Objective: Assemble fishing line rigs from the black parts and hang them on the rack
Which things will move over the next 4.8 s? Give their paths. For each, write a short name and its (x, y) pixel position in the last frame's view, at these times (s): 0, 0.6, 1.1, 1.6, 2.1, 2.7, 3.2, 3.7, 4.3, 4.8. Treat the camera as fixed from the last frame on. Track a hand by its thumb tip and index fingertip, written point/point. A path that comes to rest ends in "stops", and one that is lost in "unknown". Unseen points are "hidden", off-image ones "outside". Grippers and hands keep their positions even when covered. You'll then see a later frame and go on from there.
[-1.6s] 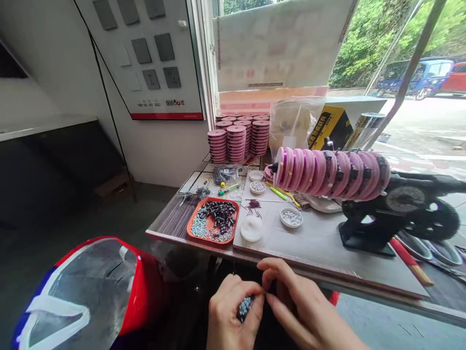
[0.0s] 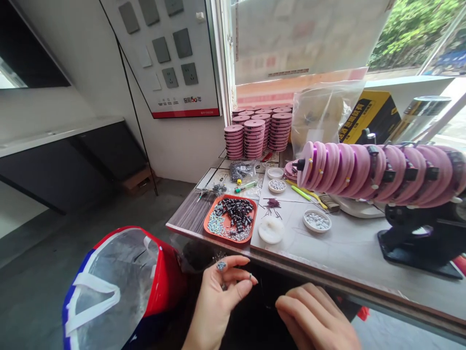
bunch of thin wires with blue beads: (221, 266) (227, 276) (226, 284) (240, 292) (239, 274) (249, 282) (252, 284) (256, 291) (233, 291) (253, 283)
thin fishing line: hidden (262, 306) (266, 298) (267, 293) (267, 289) (267, 290) (269, 290) (272, 280) (270, 288) (268, 295)
left hand: (255, 278)/(247, 260) (260, 284)/(250, 261) (259, 284)/(248, 261) (270, 298)/(265, 272) (258, 274)/(258, 279) (260, 280)/(257, 294) (265, 285)/(262, 299) (270, 289)/(264, 306) (234, 268)/(231, 284) (264, 282)/(260, 298)

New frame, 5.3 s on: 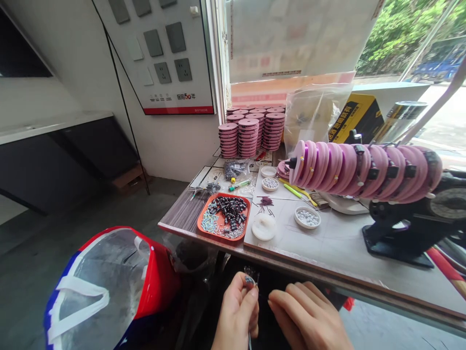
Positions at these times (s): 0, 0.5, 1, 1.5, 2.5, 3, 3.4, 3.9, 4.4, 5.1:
bunch of thin wires with blue beads: (249, 282) (241, 288) (201, 265) (246, 277) (247, 280) (245, 285) (256, 299) (246, 283) (223, 259) (248, 269)
thin fishing line: (264, 291) (268, 290) hidden hidden hidden hidden (275, 298) hidden hidden (278, 292)
left hand: (260, 281)/(254, 297) (265, 285)/(262, 295) (221, 257)/(217, 272) (252, 275)/(249, 291) (261, 279)/(252, 294) (266, 287)/(264, 296) (277, 298)/(277, 304) (260, 282)/(264, 298) (227, 255)/(229, 264) (259, 272)/(253, 284)
right hand: (279, 298)/(272, 307) (280, 295)/(273, 294) (285, 304)/(286, 327) (284, 292)/(278, 302) (285, 287)/(281, 303) (282, 291)/(272, 293) (274, 275)/(280, 296) (271, 290)/(263, 291) (290, 294)/(288, 304) (295, 295)/(287, 298)

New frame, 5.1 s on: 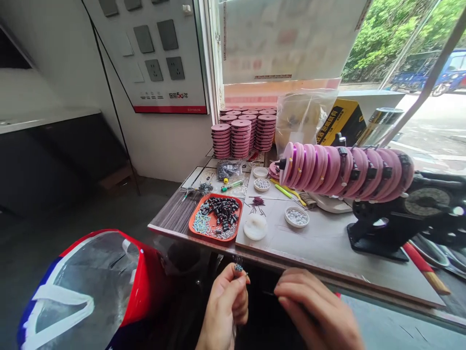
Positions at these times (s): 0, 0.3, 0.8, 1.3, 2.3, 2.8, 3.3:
bunch of thin wires with blue beads: (239, 270) (237, 273) (239, 276) (235, 279) (231, 271) hidden hidden
left hand: (249, 273)/(244, 286) (248, 275)/(243, 289) (247, 281)/(243, 291) (249, 280)/(250, 290) (255, 287)/(257, 297) unknown
right hand: (284, 294)/(276, 298) (270, 298)/(264, 304) (269, 294)/(263, 301) (275, 291)/(268, 295) (267, 299)/(264, 312) (295, 217)/(284, 222) (326, 221)/(303, 218)

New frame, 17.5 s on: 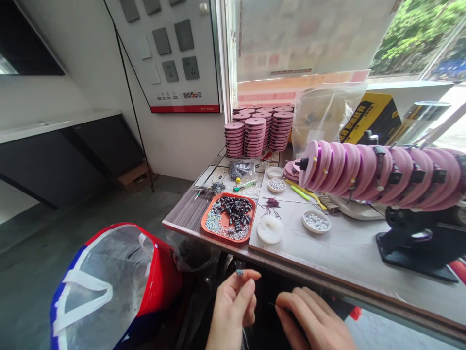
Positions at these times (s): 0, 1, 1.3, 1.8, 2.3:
bunch of thin wires with blue beads: (240, 274) (252, 286) (256, 291) (252, 300) (230, 288)
thin fishing line: (271, 304) (268, 293) (268, 277) (266, 284) hidden
left hand: (255, 277)/(257, 281) (261, 287)/(259, 303) (260, 289)/(261, 309) (265, 291)/(265, 307) (231, 264)/(229, 289)
right hand: (285, 303)/(279, 311) (281, 296)/(277, 306) (284, 295)/(280, 306) (281, 297)/(279, 310) (278, 304)/(284, 332)

